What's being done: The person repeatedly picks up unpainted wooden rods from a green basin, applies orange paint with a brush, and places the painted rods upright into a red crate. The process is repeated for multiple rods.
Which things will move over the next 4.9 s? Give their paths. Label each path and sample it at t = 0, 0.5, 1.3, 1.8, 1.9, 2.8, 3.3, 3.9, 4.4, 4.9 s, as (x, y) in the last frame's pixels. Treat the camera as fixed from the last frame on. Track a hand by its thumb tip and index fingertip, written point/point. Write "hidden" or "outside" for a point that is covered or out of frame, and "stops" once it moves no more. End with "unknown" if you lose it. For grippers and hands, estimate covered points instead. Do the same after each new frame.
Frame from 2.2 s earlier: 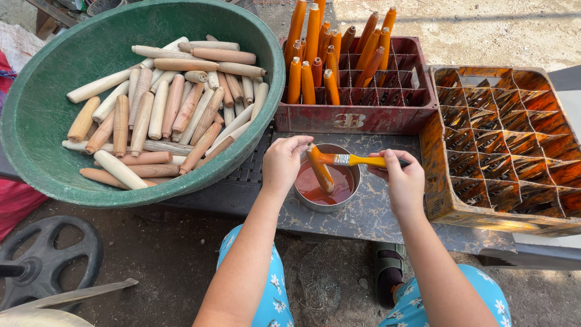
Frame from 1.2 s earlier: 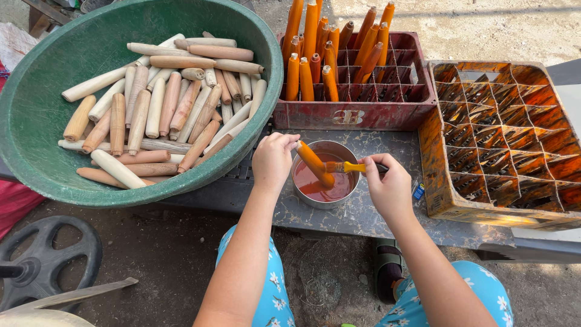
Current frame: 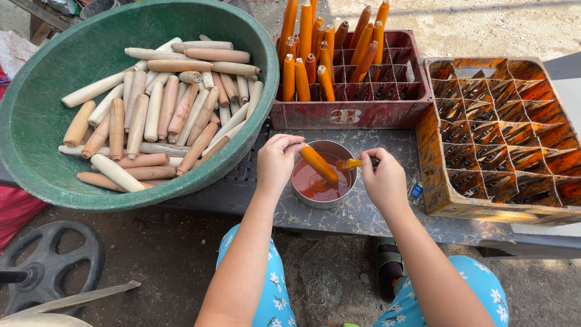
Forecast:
yellow-handled paintbrush: (357, 163) (360, 151) (363, 152) (362, 151) (359, 152) (364, 159) (362, 149) (358, 151) (358, 155) (361, 149)
left hand: (302, 145)/(303, 139) (302, 150)/(306, 140) (297, 146)/(302, 135) (301, 148)/(305, 141) (302, 148)/(305, 141) (300, 145)/(301, 129) (303, 146)/(293, 116) (305, 147)/(293, 114) (299, 147)/(297, 117) (304, 145)/(296, 118)
right hand: (361, 155)/(364, 156) (388, 141)/(380, 145) (397, 143)/(388, 147) (392, 142)/(384, 146) (390, 144)/(382, 148) (384, 146)/(380, 150) (396, 141)/(388, 144) (389, 139)/(381, 145) (385, 141)/(379, 147) (396, 140)/(387, 143)

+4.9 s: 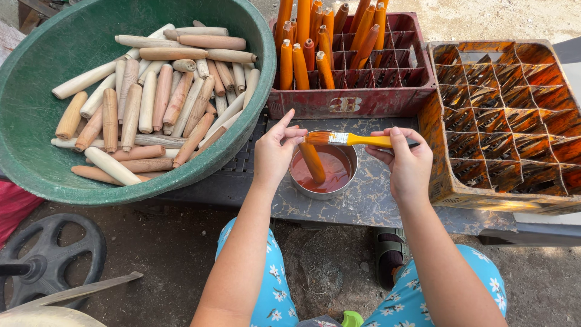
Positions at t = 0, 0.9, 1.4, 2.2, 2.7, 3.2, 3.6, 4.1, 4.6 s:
orange-painted wooden rod: (311, 159) (302, 159) (303, 163) (316, 161) (308, 158) (308, 155) (305, 153) (303, 156) (303, 147)
yellow-handled paintbrush: (360, 140) (354, 164) (347, 156) (354, 158) (350, 153) (348, 163) (346, 159) (359, 158) (367, 153)
left hand: (302, 137)/(293, 109) (278, 138)/(285, 124) (276, 140)/(288, 123) (301, 140)/(303, 127) (290, 137)/(286, 136) (291, 137)/(279, 141) (293, 136)/(276, 144) (280, 134)/(279, 131) (269, 128)/(268, 124)
right hand: (397, 129)/(388, 133) (358, 155)/(362, 156) (368, 143)/(363, 147) (364, 147)/(362, 151) (372, 140)/(367, 143) (355, 155)/(359, 155) (355, 151)/(356, 151) (365, 149)/(368, 150) (383, 139)/(381, 143)

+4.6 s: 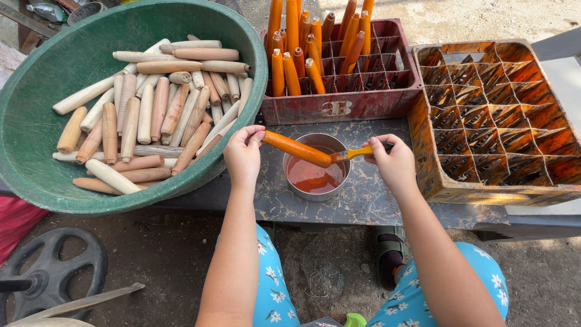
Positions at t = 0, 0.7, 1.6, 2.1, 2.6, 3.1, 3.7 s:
orange-painted wooden rod: (296, 148) (307, 151) (289, 148) (299, 144) (309, 155) (299, 153) (298, 148)
yellow-handled paintbrush: (359, 152) (348, 142) (355, 157) (364, 151) (355, 144) (350, 152) (356, 158)
left hand: (262, 131)/(262, 128) (282, 133)/(280, 130) (261, 129)/(261, 127) (263, 129)/(264, 126) (287, 138)/(287, 134) (278, 132)/(271, 134) (274, 129)/(268, 132)
right hand: (372, 137)/(371, 141) (382, 134)/(373, 137) (375, 145)/(371, 148) (383, 139)/(380, 142) (387, 134)/(377, 138) (376, 139)/(369, 145) (369, 145)/(367, 149)

